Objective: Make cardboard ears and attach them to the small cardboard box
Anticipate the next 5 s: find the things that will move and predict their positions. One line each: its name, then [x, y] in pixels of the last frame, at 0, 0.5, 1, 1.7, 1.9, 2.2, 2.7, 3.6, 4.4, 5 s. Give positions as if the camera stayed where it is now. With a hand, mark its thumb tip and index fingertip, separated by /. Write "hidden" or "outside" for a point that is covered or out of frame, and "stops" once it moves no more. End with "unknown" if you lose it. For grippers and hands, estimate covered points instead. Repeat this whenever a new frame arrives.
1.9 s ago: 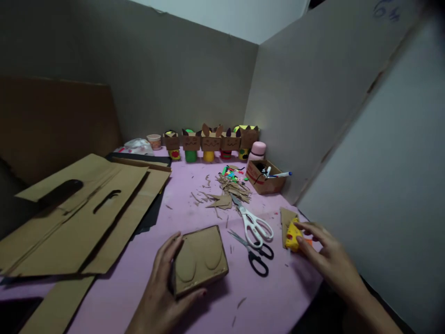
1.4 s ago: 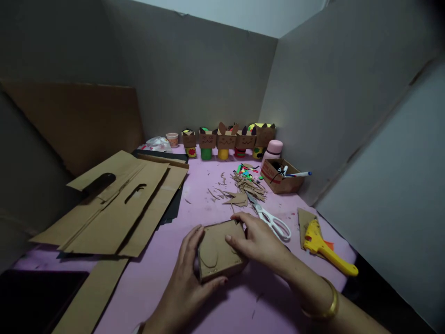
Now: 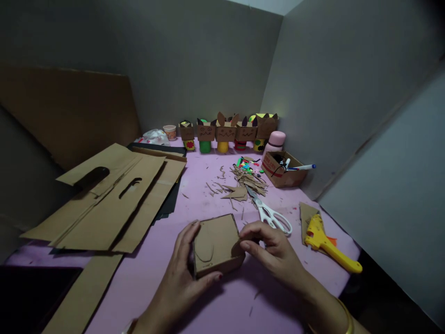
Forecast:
leaf-shaped cardboard ear: [204, 245] [204, 245] [204, 245] [204, 245] [204, 245] [204, 245] [203, 247] [200, 257] [201, 259] [203, 262]
left hand: [216, 267]/[199, 224] [217, 266]/[199, 224] [217, 268]/[200, 224] [217, 269]/[199, 224] [216, 274]/[197, 224] [197, 246]/[193, 213] [205, 247]/[202, 230] [196, 258]/[198, 244] [198, 260]/[206, 248] [201, 263]/[209, 252]
right hand: [242, 244]/[239, 242] [240, 247]/[235, 247] [240, 248]/[235, 251] [244, 255]/[238, 222] [261, 238]/[248, 223] [266, 236]/[249, 233] [248, 254]/[243, 234] [242, 267]/[239, 237] [240, 269]/[238, 239] [238, 271]/[238, 238]

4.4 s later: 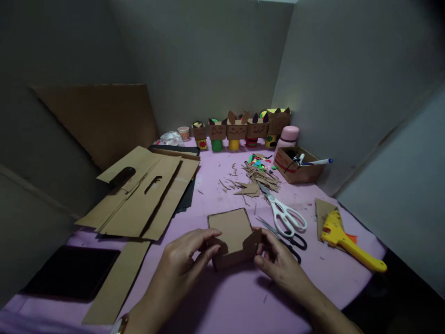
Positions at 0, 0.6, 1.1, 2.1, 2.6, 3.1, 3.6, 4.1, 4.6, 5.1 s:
small cardboard box: [232, 239] [232, 240] [232, 240] [232, 240] [232, 240] [232, 240] [232, 240] [231, 238] [229, 231] [226, 190]
leaf-shaped cardboard ear: [252, 239] [252, 239] [252, 239] [252, 239] [252, 240] [252, 239] [253, 239] [252, 239] [246, 215] [241, 175]
leaf-shaped cardboard ear: [218, 245] [219, 248] [220, 248] [219, 249] [219, 247] [219, 248] [218, 249] [218, 247] [211, 219] [212, 174]
left hand: [214, 246]/[221, 235] [218, 248]/[224, 239] [216, 249]/[223, 237] [201, 253]/[204, 244] [214, 253]/[220, 256] [213, 253]/[221, 254] [212, 252]/[221, 253] [218, 259]/[200, 220] [225, 247]/[208, 204] [221, 196]/[213, 170]
right hand: [253, 257]/[251, 231] [251, 258]/[251, 230] [250, 259]/[251, 231] [261, 240]/[257, 218] [254, 241]/[249, 239] [254, 239]/[246, 242] [254, 239]/[248, 245] [251, 259]/[251, 211] [238, 249]/[245, 199] [232, 201]/[242, 166]

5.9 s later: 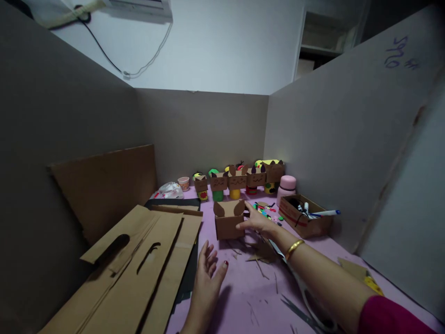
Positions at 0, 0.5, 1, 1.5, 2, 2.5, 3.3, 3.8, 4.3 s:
small cardboard box: [229, 222] [225, 212] stops
leaf-shaped cardboard ear: [239, 209] [232, 203] stops
left hand: [222, 256]/[208, 241] [222, 257]/[211, 245] [220, 256]/[211, 245] [221, 257]/[214, 247] [223, 258]/[215, 248] [224, 260]/[217, 249] [226, 266]/[221, 252] [227, 270]/[225, 255] [213, 249]/[209, 239]
right hand: [237, 228]/[237, 198] [227, 210]/[229, 196] [232, 214]/[233, 195] [230, 201]/[229, 199] [240, 219]/[240, 206] outside outside/[319, 315] unknown

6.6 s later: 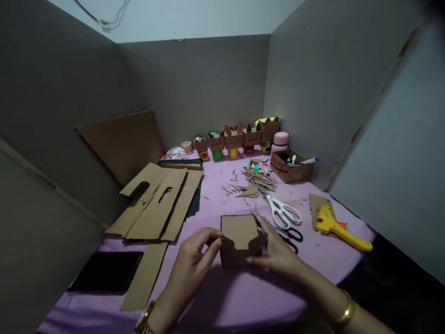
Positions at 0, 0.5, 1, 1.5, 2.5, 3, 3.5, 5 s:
leaf-shaped cardboard ear: [227, 242] [220, 236] [224, 232] [217, 230] [226, 244] stops
left hand: [221, 241]/[226, 244] [212, 224]/[214, 219] [215, 234]/[218, 229] [215, 229]/[215, 235] [222, 242]/[225, 249] [224, 243]/[228, 246] [220, 230]/[223, 238] [219, 233]/[224, 230]

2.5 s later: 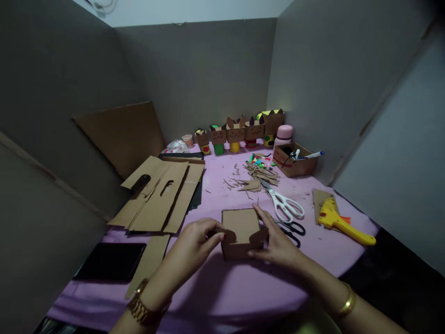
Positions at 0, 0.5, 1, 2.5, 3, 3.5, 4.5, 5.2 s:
left hand: [225, 234]/[227, 241] [226, 235]/[231, 239] [222, 223]/[225, 231] [221, 226]/[226, 223] [209, 223]/[220, 226] [227, 226]/[231, 229] [225, 229]/[234, 222] [223, 231]/[229, 222]

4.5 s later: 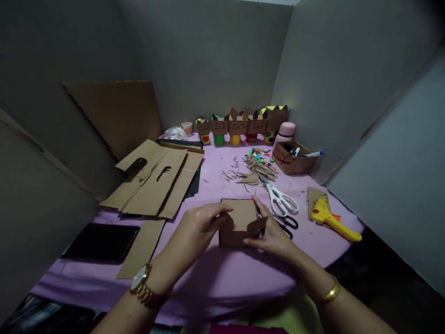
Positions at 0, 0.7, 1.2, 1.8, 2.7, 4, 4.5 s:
left hand: [224, 216]/[232, 210] [221, 218]/[228, 210] [227, 221]/[234, 219] [225, 225]/[234, 220] [224, 222]/[228, 228] [236, 244]/[232, 208] [236, 243]/[232, 210]

